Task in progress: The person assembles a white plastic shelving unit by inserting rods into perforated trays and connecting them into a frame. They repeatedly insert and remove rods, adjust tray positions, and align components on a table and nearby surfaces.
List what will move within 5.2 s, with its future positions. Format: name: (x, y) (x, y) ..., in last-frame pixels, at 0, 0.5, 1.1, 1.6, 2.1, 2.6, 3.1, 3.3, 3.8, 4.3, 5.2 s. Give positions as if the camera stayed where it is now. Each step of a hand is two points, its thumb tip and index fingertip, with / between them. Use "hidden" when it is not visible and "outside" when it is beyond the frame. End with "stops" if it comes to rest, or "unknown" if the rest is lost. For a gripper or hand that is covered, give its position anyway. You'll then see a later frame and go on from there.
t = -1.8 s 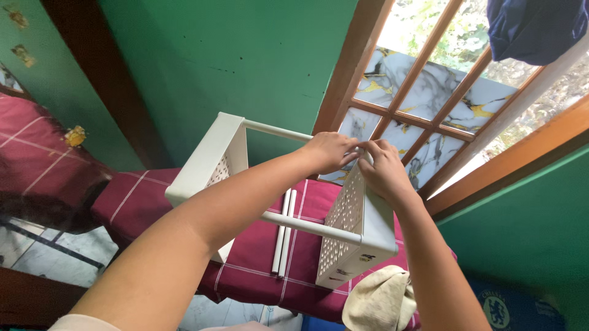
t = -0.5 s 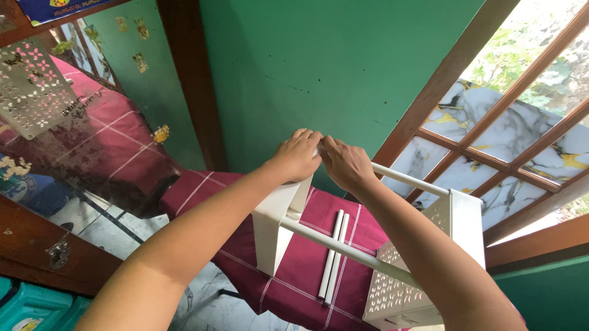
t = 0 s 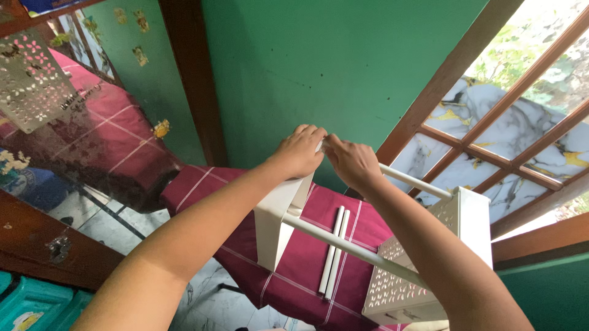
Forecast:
white perforated tray: (282, 206) (282, 206) (279, 208) (285, 202) (273, 197) (230, 193) (284, 217) (296, 222) (298, 232) (294, 228) (302, 221)
white perforated tray: (433, 262) (433, 262) (433, 262) (433, 262) (355, 247) (355, 245) (404, 277) (402, 280) (400, 279) stops
white plastic rod: (390, 172) (397, 178) (460, 283) (370, 312) outside (385, 292) (402, 323) (398, 328) (391, 326) (323, 270) (320, 261)
white plastic rod: (354, 250) (354, 250) (354, 250) (365, 240) (339, 237) (248, 211) (218, 231) (243, 246) (259, 258) (274, 270) (279, 275)
left hand: (319, 152)/(323, 135) (319, 151)/(327, 135) (322, 155)/(324, 128) (316, 164)/(325, 132) (294, 160)/(283, 123) (219, 149)/(214, 122) (221, 199)/(217, 185) (235, 218)/(226, 209) (247, 257)/(235, 250) (247, 256)/(230, 251) outside/(304, 329)
right hand: (324, 151)/(331, 147) (334, 148)/(345, 147) (465, 209)/(451, 203) (358, 284)/(364, 268) (343, 289)/(359, 274) (341, 285)/(345, 282) (361, 283)/(367, 283) (362, 286)/(365, 287) (354, 275)/(366, 268) (334, 235)/(340, 238) (348, 320)/(369, 292)

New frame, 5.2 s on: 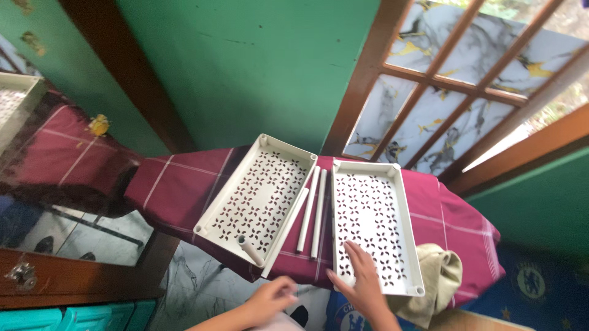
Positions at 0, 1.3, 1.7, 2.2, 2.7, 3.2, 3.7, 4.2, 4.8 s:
white perforated tray: (371, 225) (517, 281) outside outside outside outside stops
white plastic rod: (318, 213) (318, 213) (318, 213) (318, 213) (318, 213) (318, 213) (318, 213) (327, 205) (346, 210)
left hand: (295, 301)/(294, 292) (435, 328)/(448, 325) outside outside outside outside (343, 263)/(345, 240) (319, 248)/(320, 237) (335, 251)/(337, 234)
right hand: (331, 275)/(347, 245) outside/(455, 320) outside outside outside outside (346, 262)/(352, 239) (319, 251)/(325, 232) (330, 253)/(341, 232)

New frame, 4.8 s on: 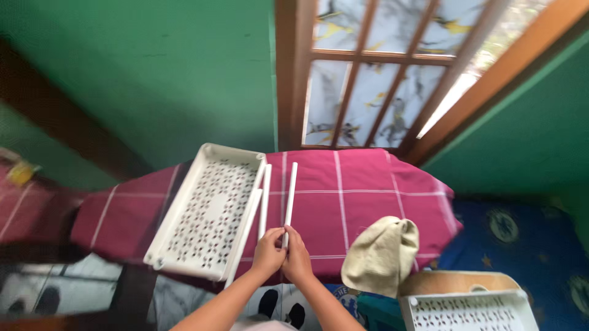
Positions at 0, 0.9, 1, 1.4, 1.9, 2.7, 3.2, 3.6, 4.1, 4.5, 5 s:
white plastic rod: (290, 204) outside outside (478, 321) (483, 315) hidden hidden hidden hidden hidden (480, 319)
white plastic rod: (264, 202) (264, 202) (264, 202) (264, 202) (264, 202) (264, 202) (264, 202) (266, 203) (275, 205) (333, 202) (491, 302)
left hand: (285, 247)/(285, 230) outside outside outside/(454, 326) (446, 329)/(450, 317) (346, 264)/(358, 248) (272, 251)/(276, 227) (264, 248)/(267, 224) (273, 248)/(278, 229) (317, 256)/(326, 231) (423, 329)/(447, 313)
right hand: (279, 249)/(288, 226) outside outside (424, 322)/(454, 319) (422, 313)/(453, 312) (351, 272)/(367, 248) (277, 257)/(276, 233) (270, 255)/(260, 237) (278, 259)/(268, 250) (322, 266)/(315, 252) outside/(424, 320)

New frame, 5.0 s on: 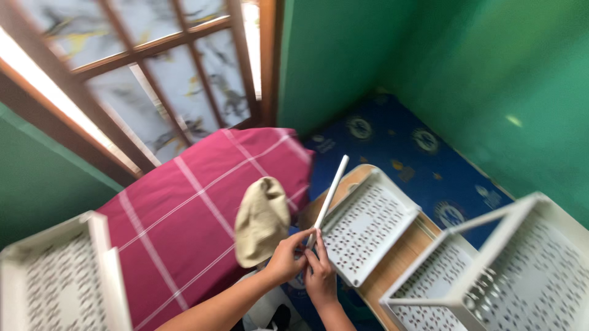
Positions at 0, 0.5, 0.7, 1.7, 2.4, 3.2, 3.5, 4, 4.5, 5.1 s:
white plastic rod: (120, 290) (120, 290) (120, 290) (120, 290) (120, 290) (120, 290) (123, 299) (154, 284) (198, 192) (354, 218)
white plastic rod: (328, 200) (359, 219) (356, 214) (352, 210) stops
left hand: (305, 255)/(313, 229) (333, 247)/(343, 236) (332, 245)/(341, 233) (322, 247)/(331, 228) (174, 293)/(156, 270) (154, 308)/(121, 300) (156, 308)/(115, 303) (150, 311)/(148, 292) (207, 220)/(194, 195) (328, 250)/(338, 232)
right hand: (308, 258)/(306, 246) (334, 253)/(336, 239) (334, 247)/(334, 235) (318, 253)/(325, 231) (178, 292)/(158, 271) (156, 302)/(122, 298) (156, 299)/(121, 295) (168, 273)/(156, 275) (226, 210)/(222, 198) (341, 233)/(347, 225)

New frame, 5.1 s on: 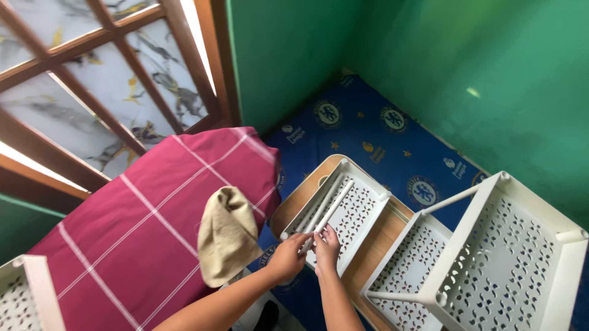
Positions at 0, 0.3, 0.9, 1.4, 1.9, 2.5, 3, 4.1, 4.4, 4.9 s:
white perforated tray: (23, 299) (23, 299) (23, 299) (23, 299) (23, 299) (23, 299) outside outside stops
white plastic rod: outside outside outside outside outside outside outside (95, 317) (90, 314) (90, 299)
left hand: (302, 255)/(311, 235) (314, 248)/(322, 227) (311, 246)/(317, 218) (307, 250)/(302, 227) (197, 298)/(185, 274) outside outside outside stops
right hand: (316, 232)/(322, 223) (321, 231)/(331, 223) (321, 225)/(331, 216) (312, 234)/(323, 222) (197, 281)/(193, 264) outside outside (93, 317)/(118, 327) (92, 327)/(118, 327) (98, 314)/(115, 327)

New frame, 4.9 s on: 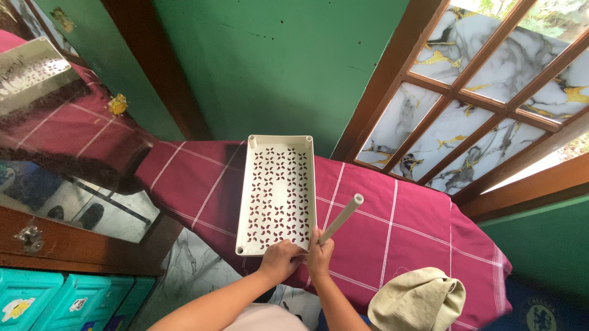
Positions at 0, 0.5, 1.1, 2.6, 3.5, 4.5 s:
white perforated tray: (277, 194) (280, 195) (292, 193) (292, 193) (292, 193) (279, 196)
white plastic rod: (336, 223) (337, 206) (449, 296) outside outside hidden
left hand: (303, 258)/(304, 255) (316, 254)/(317, 230) (401, 326)/(423, 306) outside outside (277, 264)/(282, 241)
right hand: (317, 227)/(312, 244) (332, 239)/(327, 228) (405, 314)/(412, 300) outside outside (287, 263)/(290, 240)

